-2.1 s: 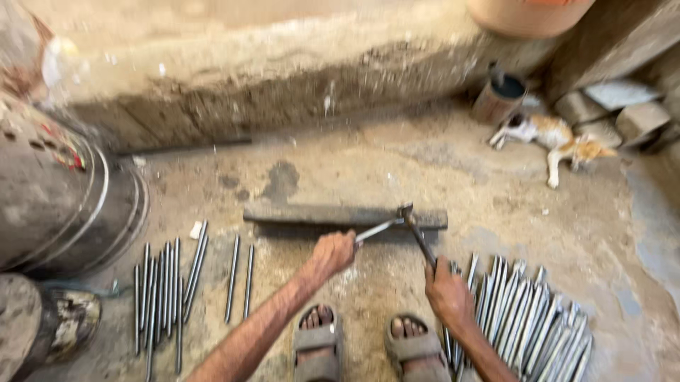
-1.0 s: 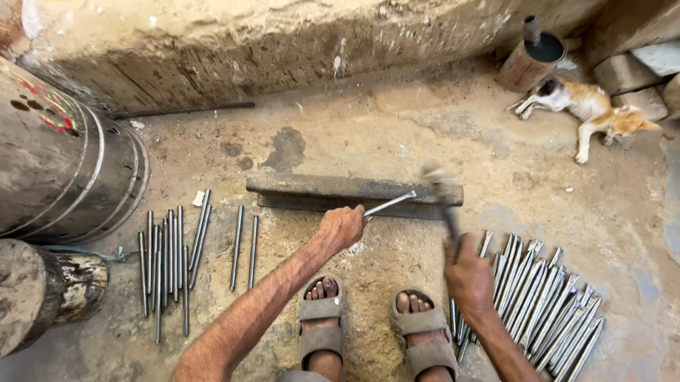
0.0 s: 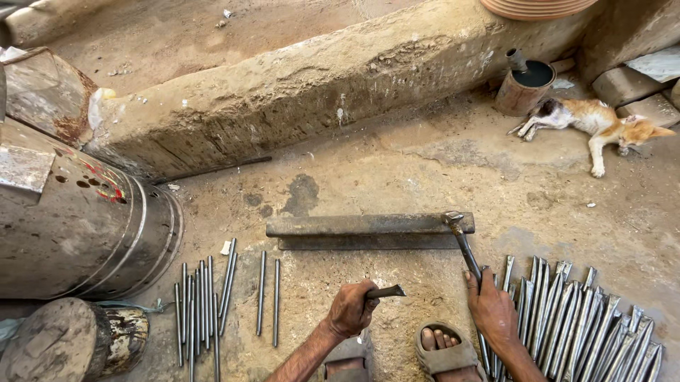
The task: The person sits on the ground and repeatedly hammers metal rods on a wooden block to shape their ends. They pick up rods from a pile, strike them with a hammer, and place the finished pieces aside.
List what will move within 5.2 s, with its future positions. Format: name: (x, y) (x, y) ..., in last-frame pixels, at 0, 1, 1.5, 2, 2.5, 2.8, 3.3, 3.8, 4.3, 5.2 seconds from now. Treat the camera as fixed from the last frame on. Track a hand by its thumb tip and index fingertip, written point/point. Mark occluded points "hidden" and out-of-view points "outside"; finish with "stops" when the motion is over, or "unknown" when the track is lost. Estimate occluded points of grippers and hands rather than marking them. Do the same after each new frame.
hammer with dark handle: (466, 248) (455, 249) (462, 241) (455, 243) (466, 242) (470, 248) (456, 246) (487, 237) (451, 244) (456, 245)
steel rod: (382, 292) (405, 232) stops
left hand: (378, 292)/(374, 296) (391, 245)/(381, 250) (387, 244)/(376, 251) (387, 246)/(376, 252) (393, 250)/(384, 250) stops
right hand: (472, 276)/(481, 280) (464, 274)/(474, 278) (465, 264)/(468, 269) (466, 272)/(479, 272) (475, 271)/(484, 276) (478, 278)/(487, 281) (466, 271)/(475, 274) (474, 259)/(479, 264) (460, 266)/(469, 269) (470, 270)/(478, 277)

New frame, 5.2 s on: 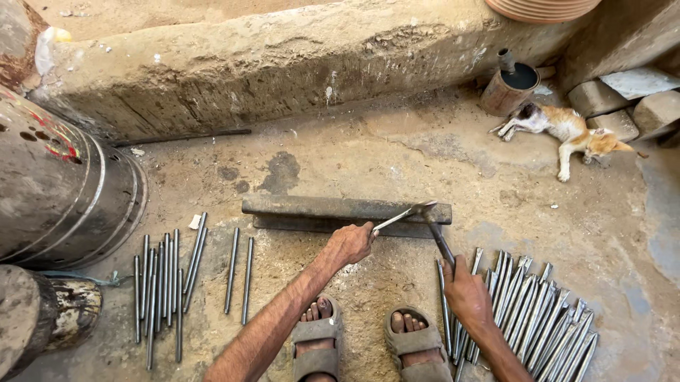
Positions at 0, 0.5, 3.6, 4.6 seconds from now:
hammer with dark handle: (439, 237) (438, 236) (419, 228) (451, 239)
steel rod: (232, 270) (232, 270) hidden (379, 205)
left hand: (376, 234)/(366, 235) (375, 232)/(365, 233) (266, 266)/(253, 260) (371, 228)/(374, 226)
right hand: (450, 262)/(456, 269) (449, 265)/(457, 270) (425, 259)/(437, 245) (456, 268)/(441, 277)

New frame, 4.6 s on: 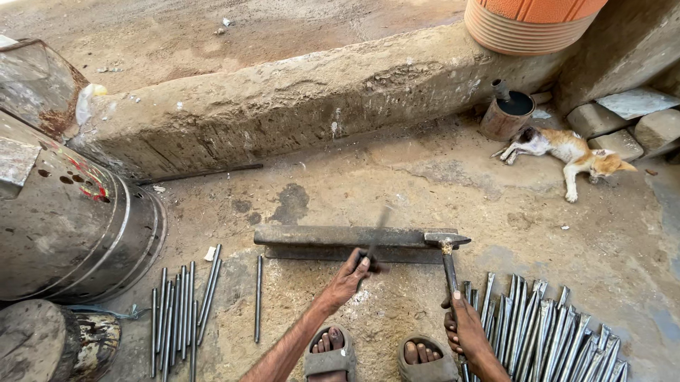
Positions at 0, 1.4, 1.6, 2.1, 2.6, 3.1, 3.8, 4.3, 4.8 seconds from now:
hammer with dark handle: (449, 270) (451, 272) (453, 270) (447, 263) (457, 255) (494, 258) (447, 253) (451, 262) (494, 211)
steel rod: (375, 239) (389, 260) (388, 254) (384, 250) (382, 251) (380, 254) (382, 261) (387, 249) (392, 251)
left hand: (368, 262)/(372, 260) (372, 270)/(375, 281) (367, 271)/(370, 272) (363, 261)/(361, 269) (361, 265)/(360, 272) (358, 268)/(359, 277) (365, 272)/(364, 278) (373, 262)/(362, 262) (370, 264)/(362, 266)
right hand: (456, 299)/(442, 310) (458, 301)/(443, 313) (459, 300)/(446, 312) (453, 290)/(458, 294) (450, 281)/(454, 286) (469, 284)/(478, 267) (451, 280)/(461, 287) (459, 291)/(463, 297) (497, 266)/(497, 272)

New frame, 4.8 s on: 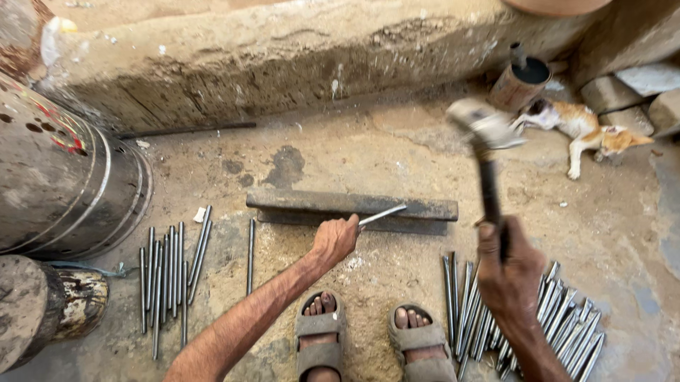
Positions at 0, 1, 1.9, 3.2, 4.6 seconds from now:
hammer with dark handle: (488, 178) (448, 205) (421, 235) (432, 222) (429, 239)
steel rod: (380, 215) (369, 223) (368, 225) (385, 213) (382, 233)
left hand: (357, 227)/(349, 229) (348, 233)/(343, 236) (351, 234)/(343, 239) (359, 224)/(351, 225) (360, 247)/(353, 250)
right hand: (485, 233)/(483, 240) (455, 245)/(457, 251) (428, 257)/(438, 259) (442, 251)/(446, 253) (438, 265)/(444, 266)

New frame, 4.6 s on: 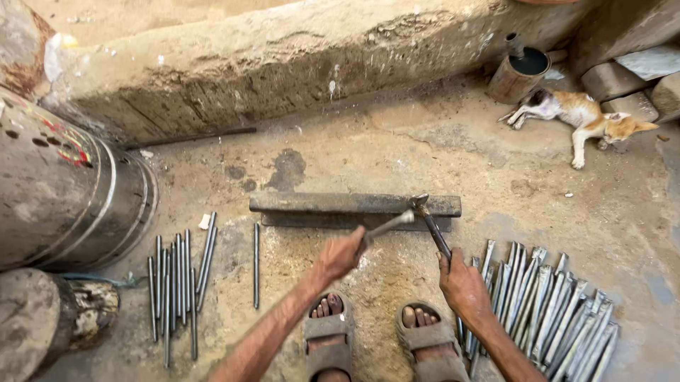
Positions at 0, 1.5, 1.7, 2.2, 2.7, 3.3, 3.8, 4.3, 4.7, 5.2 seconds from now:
hammer with dark handle: (435, 230) (458, 222) (457, 221) (461, 208) (472, 208) (448, 218) (451, 218) (463, 226) (453, 220) (452, 218)
steel rod: (387, 226) (396, 212) (401, 210) stops
left hand: (366, 241)/(359, 245) (381, 225)/(374, 227) (385, 224)/(377, 229) (384, 226)/(377, 231) (385, 227)/(377, 232) (387, 225)/(380, 230) (388, 226)/(380, 230) (391, 229)/(379, 220) (391, 226)/(381, 230) (388, 229)/(380, 232)
right hand: (444, 256)/(451, 257) (465, 250)/(468, 253) (466, 250)/(467, 257) (472, 249)/(473, 254) (473, 247)/(473, 250) (461, 243)/(466, 248) (460, 245)/(467, 252) (473, 253)/(477, 254) (468, 250)/(470, 257) (463, 253)/(468, 258)

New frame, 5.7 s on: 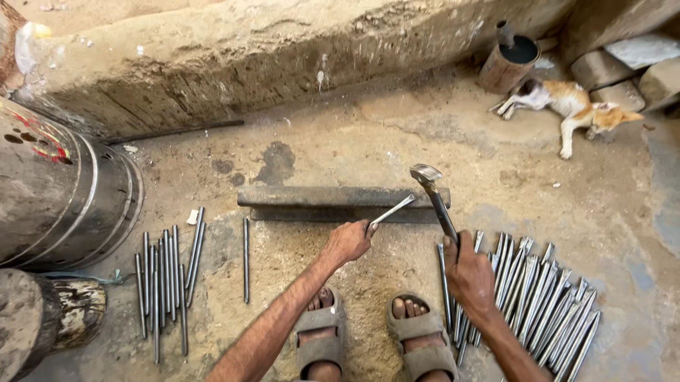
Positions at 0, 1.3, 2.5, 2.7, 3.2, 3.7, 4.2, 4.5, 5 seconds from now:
hammer with dark handle: (440, 207) (381, 212) (369, 203) (399, 205) (425, 205) (434, 207) (515, 179) (446, 192) (446, 204)
steel rod: (245, 260) (245, 260) (251, 235) (278, 239) (377, 212) (379, 208) (380, 210) (378, 206) (374, 209)
left hand: (376, 226)/(367, 231) (379, 264)/(383, 274) (248, 256)/(252, 262) (276, 261)/(281, 267) (347, 237)/(344, 243) (355, 222)/(347, 228) (355, 227)/(349, 231) stops
right hand: (451, 242)/(455, 248) (398, 257)/(396, 248) (370, 229)/(367, 232) (405, 229)/(397, 236) (433, 231)/(425, 233) (442, 237)/(442, 247) (492, 233)/(477, 236) (457, 226)/(455, 238) (452, 228)/(456, 238)

